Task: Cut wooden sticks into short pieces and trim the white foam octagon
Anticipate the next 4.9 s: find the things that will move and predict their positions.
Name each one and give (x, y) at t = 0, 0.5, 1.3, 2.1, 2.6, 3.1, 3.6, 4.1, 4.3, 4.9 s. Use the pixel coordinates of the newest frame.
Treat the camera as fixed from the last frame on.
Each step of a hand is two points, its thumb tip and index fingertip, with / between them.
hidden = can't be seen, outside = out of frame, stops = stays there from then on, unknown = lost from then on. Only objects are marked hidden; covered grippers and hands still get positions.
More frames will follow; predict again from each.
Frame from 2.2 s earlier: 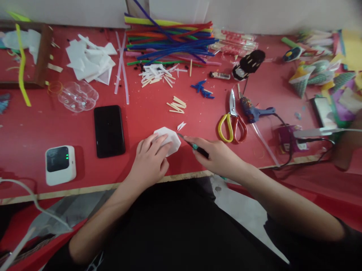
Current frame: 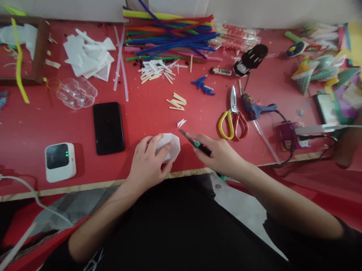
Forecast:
black and green utility knife: (202, 148) (196, 148) (196, 146) (197, 146) (197, 145) (197, 145) (195, 143) (197, 147) (198, 148) (207, 153)
left hand: (169, 159)/(171, 144) (178, 166)/(164, 140) (174, 157)/(170, 140) (173, 156)/(169, 139) unknown
right hand: (198, 149)/(186, 135) (193, 149)/(177, 136) (193, 147)/(176, 137) (193, 147)/(177, 137) (193, 146)/(177, 136) (193, 146)/(177, 136) (190, 144)/(173, 137) (194, 147)/(176, 140) (196, 149)/(178, 140) (204, 154)/(188, 143)

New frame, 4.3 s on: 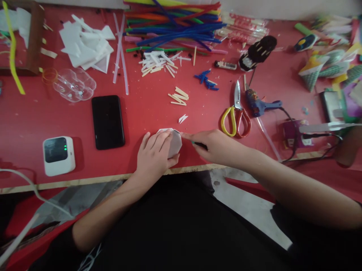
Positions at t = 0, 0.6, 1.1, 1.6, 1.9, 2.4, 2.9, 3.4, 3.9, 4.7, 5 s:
white foam octagon: (171, 142) (169, 142) (163, 139) (161, 142) (160, 142) (159, 142) (160, 141) (163, 142) (165, 142) (162, 135) (167, 137)
black and green utility knife: (200, 145) (209, 150) (206, 148) (211, 142) (209, 141) (208, 142) (208, 142) (206, 143) stops
white foam sliver: hidden (182, 131) (183, 128) (187, 123) stops
left hand: (174, 151)/(174, 134) (168, 154)/(173, 136) (175, 150)/(155, 125) (167, 157)/(156, 127) (165, 158)/(153, 129) (164, 162)/(148, 128) (167, 157)/(150, 129) (171, 162)/(152, 130) (174, 161)/(160, 128) (153, 132)/(147, 122) (165, 143)/(160, 129)
right hand: (198, 145)/(179, 136) (205, 150)/(189, 139) (202, 148)/(187, 136) (207, 144)/(195, 129) (204, 142)/(194, 128) (203, 143)/(193, 129) (202, 143)/(192, 129) (201, 144)/(191, 129) (201, 144)/(190, 128) (202, 144)/(191, 129) (200, 143)/(189, 128)

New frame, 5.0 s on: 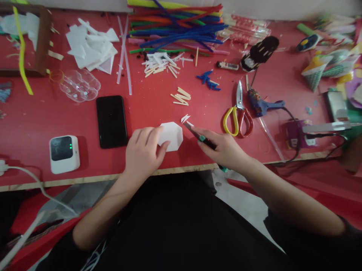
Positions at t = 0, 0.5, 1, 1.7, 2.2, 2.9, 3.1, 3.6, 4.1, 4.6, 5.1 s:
black and green utility knife: (207, 142) (197, 138) (197, 137) (197, 136) (195, 136) (198, 141) (201, 144) (217, 148) (221, 133) (223, 135) (223, 135)
left hand: (168, 143)/(163, 128) (178, 149)/(177, 135) (175, 147)/(176, 135) (175, 147)/(176, 136) (175, 147)/(178, 130) (175, 147)/(178, 131) (175, 147)/(179, 131) (175, 148)/(178, 132) (171, 146)/(174, 134) (163, 140)/(167, 128) (162, 138)/(164, 129)
right hand: (202, 143)/(191, 128) (194, 138)/(180, 124) (195, 138)/(180, 125) (195, 137)/(178, 124) (193, 136)/(177, 124) (195, 139)/(179, 128) (199, 142)/(182, 131) (209, 146)/(195, 133) (206, 127)/(205, 115) (191, 122)/(184, 121) (191, 122)/(187, 121)

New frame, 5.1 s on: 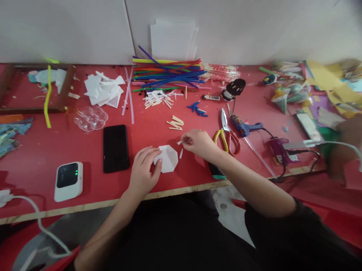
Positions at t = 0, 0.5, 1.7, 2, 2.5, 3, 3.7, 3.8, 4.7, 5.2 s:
white foam octagon: (167, 158) (166, 158) (165, 158) (166, 158) (166, 156) (173, 149) (164, 158) (163, 160) (168, 160) (169, 161)
black and green utility knife: (213, 166) (213, 166) (213, 166) (213, 166) (213, 166) (213, 166) (213, 166) (213, 166) (194, 165) (192, 167)
bunch of white foam scraps: (180, 142) (163, 91) hidden hidden hidden hidden hidden hidden hidden hidden
white foam sliver: (181, 153) (181, 153) (171, 104) (169, 94) hidden hidden hidden hidden hidden hidden
left hand: (159, 160)/(162, 153) (158, 159)/(161, 153) (168, 164)/(160, 149) (178, 178)/(159, 146) (177, 169)/(160, 146) (142, 152)/(148, 147) (159, 153)/(157, 144) (161, 155)/(159, 144) (170, 172)/(173, 160) (170, 172)/(174, 157)
right hand: (185, 145)/(181, 143) (167, 92)/(163, 93) (176, 140)/(174, 143) (171, 99)/(166, 100) (177, 150)/(175, 146) (183, 147)/(182, 143) (184, 146)/(184, 157) (191, 144)/(194, 155) (190, 166)/(181, 150) (188, 165)/(177, 154)

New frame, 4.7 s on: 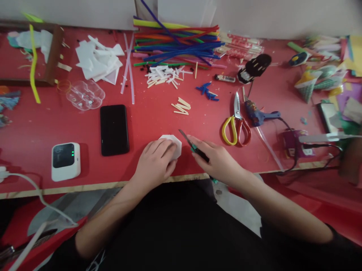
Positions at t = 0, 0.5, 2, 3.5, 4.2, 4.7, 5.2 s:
white foam octagon: (171, 146) (172, 147) (172, 147) (171, 148) (174, 147) (172, 122) (151, 114)
black and green utility knife: (200, 153) (197, 154) (197, 153) (205, 168) (212, 134) (225, 147) (225, 147)
left hand: (173, 159)/(177, 147) (173, 159)/(178, 144) (173, 158)/(178, 143) (178, 160)/(178, 143) (187, 165)/(181, 133) (183, 131)/(181, 107) (137, 99)/(152, 92)
right hand: (195, 153)/(187, 136) (192, 153)/(181, 141) (193, 153)/(180, 140) (200, 164)/(187, 150) (206, 136)/(201, 124) (190, 120)/(188, 126) (179, 81)/(172, 81)

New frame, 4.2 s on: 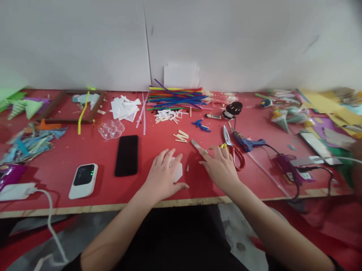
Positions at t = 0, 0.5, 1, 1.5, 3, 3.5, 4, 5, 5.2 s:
white foam octagon: (175, 169) (173, 147) (158, 140) (159, 144) (169, 132) (178, 133) (174, 139) (174, 165) (172, 165)
black and green utility knife: (204, 154) (212, 162) (212, 162) (212, 162) (212, 162) (212, 162) (212, 162) (212, 162) (206, 155)
left hand: (187, 187)/(181, 156) (182, 153)/(180, 136) (149, 130)/(159, 126) (146, 130)/(163, 127) (164, 137)/(155, 128) (169, 141)/(161, 128) (165, 141)/(166, 138) (170, 163)/(172, 154) (165, 166)/(165, 156)
right hand: (202, 160)/(198, 150) (188, 146)/(186, 151) (178, 119)/(173, 119) (174, 149)/(176, 139) (181, 139)/(180, 144) (194, 132)/(192, 137) (189, 134)/(186, 134) (197, 153)/(201, 145) (206, 160)/(207, 153)

